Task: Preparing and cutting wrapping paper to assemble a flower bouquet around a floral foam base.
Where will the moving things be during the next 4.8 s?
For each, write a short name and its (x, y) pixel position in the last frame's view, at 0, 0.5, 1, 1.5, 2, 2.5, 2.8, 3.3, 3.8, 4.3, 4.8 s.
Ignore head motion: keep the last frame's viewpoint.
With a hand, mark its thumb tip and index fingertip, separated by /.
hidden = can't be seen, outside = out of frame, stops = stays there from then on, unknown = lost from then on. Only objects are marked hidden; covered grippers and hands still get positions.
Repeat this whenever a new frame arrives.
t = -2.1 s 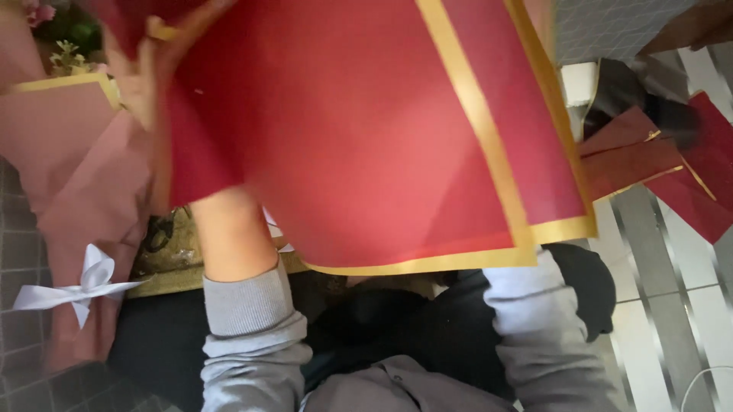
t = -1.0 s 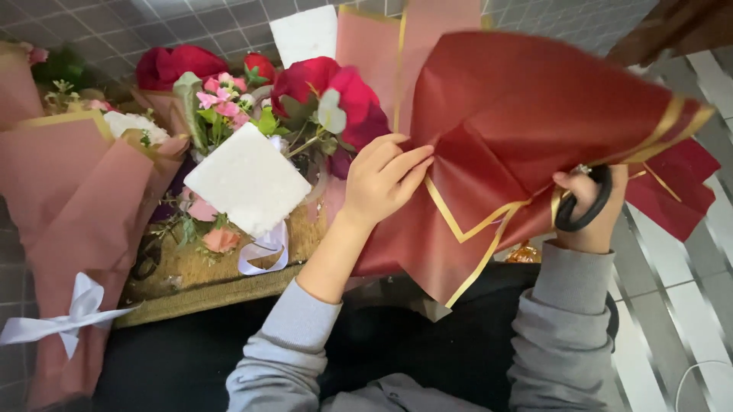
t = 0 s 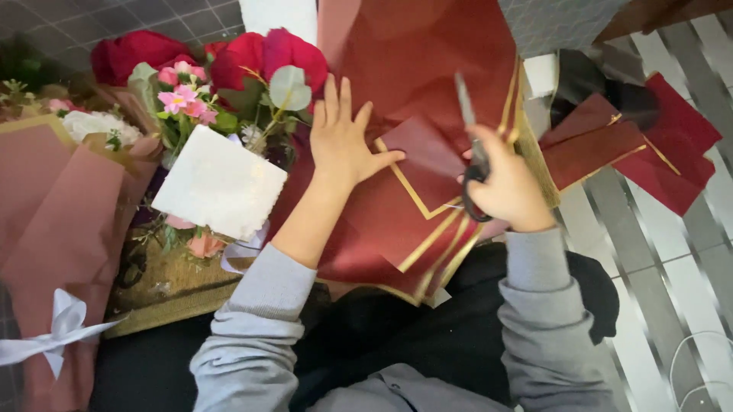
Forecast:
large red gold-edged wrapping sheets: (424, 86) (404, 84) stops
black-handled scissors: (473, 149) (457, 144) (470, 127) (465, 119) (457, 124) stops
red gold-edged paper strip: (407, 195) (400, 191) (412, 195) (402, 189) (402, 189) (394, 202) (384, 198) (421, 183) (472, 218) (439, 162) (461, 169)
white foam block with red roses: (220, 183) (220, 183) (220, 183) (222, 190) (206, 193) (193, 190) (200, 192) (215, 196) stops
left hand: (405, 157)/(367, 108) (381, 139)/(388, 134) (402, 178)/(403, 148) (351, 145)/(358, 123) (329, 128)/(328, 88) (311, 119)/(307, 70) (328, 131)/(324, 85) (372, 167)/(375, 160) (423, 206)/(423, 160) (377, 149)/(376, 167) (396, 172)/(391, 182)
right hand: (462, 184)/(468, 133) (445, 179)/(451, 128) (459, 158)/(468, 116) (471, 155)/(461, 113) (435, 156)/(437, 129) (397, 199)/(411, 139) (421, 148)/(419, 140) (520, 115)/(512, 122) (539, 146)/(529, 157) (509, 145)/(543, 87) (523, 135)/(567, 107)

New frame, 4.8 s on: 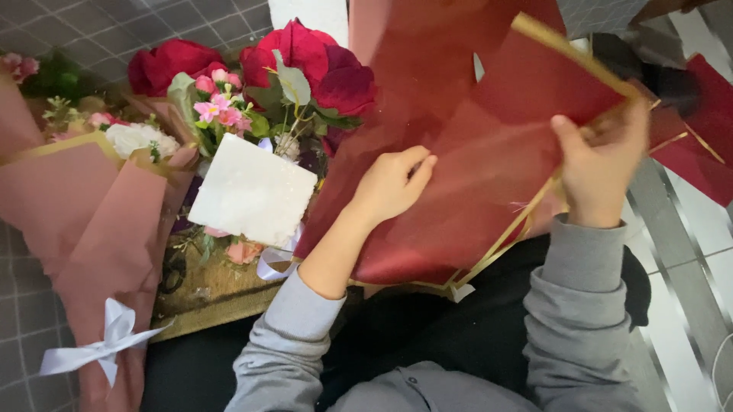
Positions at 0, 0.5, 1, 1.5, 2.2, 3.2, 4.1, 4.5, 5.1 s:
red gold-edged paper strip: (498, 160) (432, 127) (414, 171) (415, 170) (423, 167) (418, 181) (417, 182) (439, 143) (483, 149)
left hand: (428, 165)/(422, 176) (390, 152)/(388, 138) (395, 144)/(379, 111) (412, 146)/(402, 132) (418, 169)/(415, 125) (405, 162)/(403, 123) (404, 155)/(413, 130) (402, 164)/(406, 151) (638, 161)/(639, 157)
right hand: (563, 123)/(613, 91) (431, 180)/(441, 129) (418, 192)/(422, 154) (416, 191)/(423, 155) (417, 196)/(422, 161) (417, 195)/(417, 160) (418, 188)/(419, 155) (461, 168)/(463, 158) (648, 171)/(651, 166)

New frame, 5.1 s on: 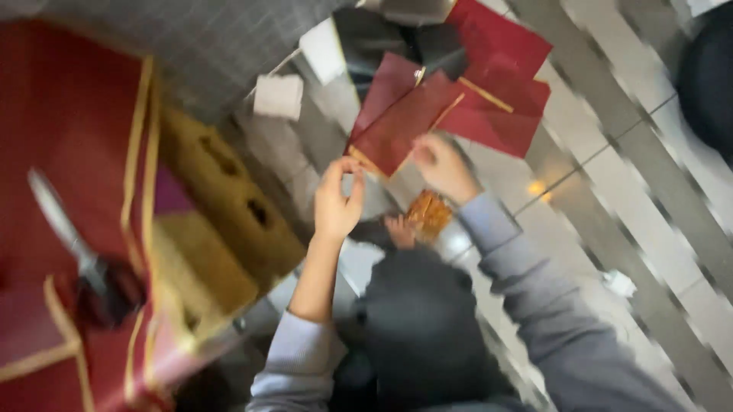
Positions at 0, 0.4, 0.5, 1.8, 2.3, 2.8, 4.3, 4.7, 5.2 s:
bunch of red gold-edged paper pieces: (407, 120) (412, 133) (412, 132) (406, 153) (432, 136) (436, 146) (427, 128) (498, 92) (424, 123)
black wrapping paper: (389, 44) (389, 44) (389, 44) (389, 44) (389, 44) (377, 121) (373, 147) (334, 165) (328, 167)
left hand: (360, 173)/(358, 169) (379, 162)/(352, 144) (384, 161)/(352, 142) (365, 186)/(357, 182) (418, 193)/(408, 176) (392, 112)/(354, 112) (345, 171)/(347, 162) (326, 194)/(313, 200) (456, 194)/(412, 161)
right hand: (414, 153)/(416, 146) (410, 160)/(424, 152) (410, 160)/(426, 151) (444, 164)/(447, 150) (415, 165)/(425, 183) (421, 175)/(421, 157) (446, 145)/(437, 131) (519, 103)/(522, 84) (414, 190)/(420, 158)

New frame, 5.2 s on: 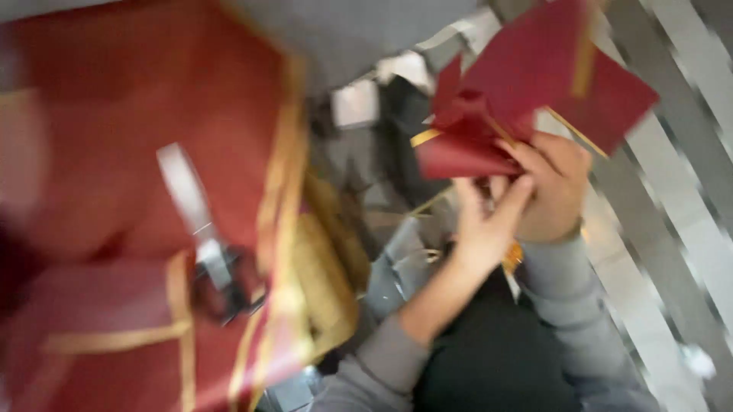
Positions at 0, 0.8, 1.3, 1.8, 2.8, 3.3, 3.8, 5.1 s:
bunch of red gold-edged paper pieces: (510, 109) (137, 286) (222, 228) (211, 236) (137, 189) (278, 125) (205, 192) (350, 206)
left hand: (526, 188)/(484, 147) (157, 301)/(184, 279) (151, 304)/(120, 274) (147, 326)/(97, 285) (192, 270)/(80, 208) (189, 250)/(130, 217) (204, 260)/(182, 232) (234, 180)/(177, 133)
right hand: (486, 176)/(501, 143) (232, 272)/(213, 250) (382, 100)/(375, 68) (305, 176)/(317, 140) (222, 200)/(236, 110) (345, 134)/(378, 92) (299, 186)/(301, 119) (450, 115)/(444, 98)

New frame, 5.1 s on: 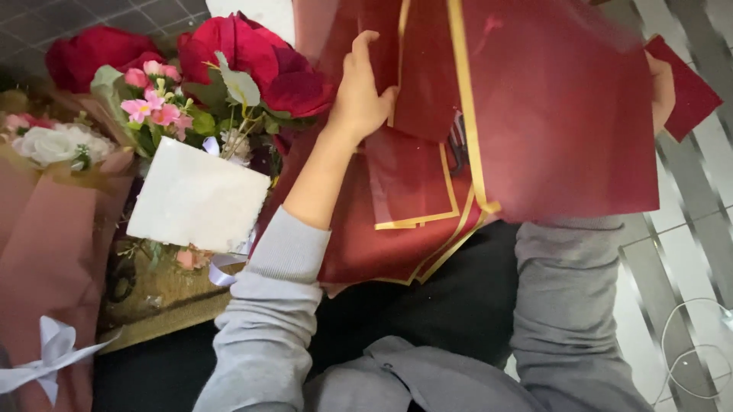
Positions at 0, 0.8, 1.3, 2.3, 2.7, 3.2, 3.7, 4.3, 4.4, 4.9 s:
bunch of red gold-edged paper pieces: (538, 114) (396, 129) (386, 128) (363, 123) stops
white foam block with red roses: (198, 197) (198, 197) (198, 197) (189, 210) (116, 164) (233, 60) (258, 73) (256, 59) (251, 57) (204, 100)
left hand: (389, 93)/(375, 34) (305, 168)/(293, 131) (282, 238)/(281, 229) (122, 209)/(97, 192) (69, 194)/outside (210, 95)/(135, 44) (229, 95)/(188, 58) (235, 103)/(187, 63) (229, 99)/(185, 59) (180, 115)/(116, 80)
right hand: (620, 66)/(619, 53) (429, 139)/(439, 82) (432, 134)/(461, 71) (205, 230)/(217, 189) (136, 191)/(111, 135) (269, 78)/(276, 65) (290, 76)/(294, 22) (286, 78)/(293, 23) (279, 73)/(283, 16) (242, 103)/(247, 54)

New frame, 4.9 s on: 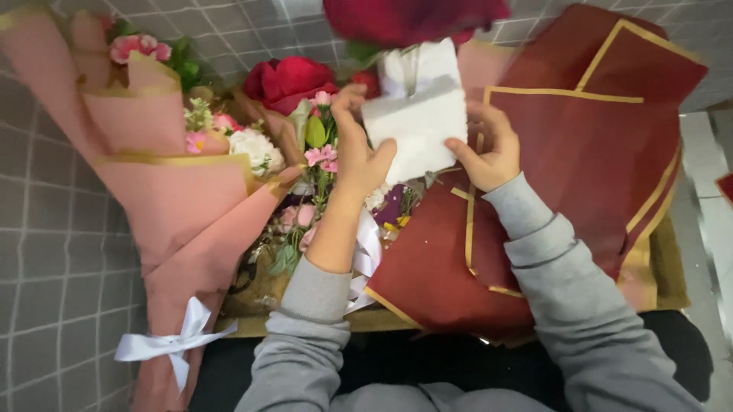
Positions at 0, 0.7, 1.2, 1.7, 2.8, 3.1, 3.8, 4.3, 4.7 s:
bunch of red gold-edged paper pieces: (555, 183) (555, 183) (555, 183) (538, 189) (556, 195) (540, 190) (502, 226) (490, 240) (483, 229)
left hand: (389, 139)/(363, 100) (465, 189)/(468, 184) (461, 199)/(467, 193) (485, 243)/(473, 195) (494, 255)/(501, 202) (474, 247)/(492, 217) (425, 284)/(423, 253) (427, 295)/(416, 275) (426, 285)/(426, 255)
right hand: (446, 142)/(471, 105) (470, 131)/(481, 95) (478, 133)/(503, 98) (547, 231)/(569, 202) (535, 238)/(559, 207) (562, 228)/(598, 205) (442, 273)/(427, 247) (458, 231)/(464, 181) (481, 180)/(503, 137)

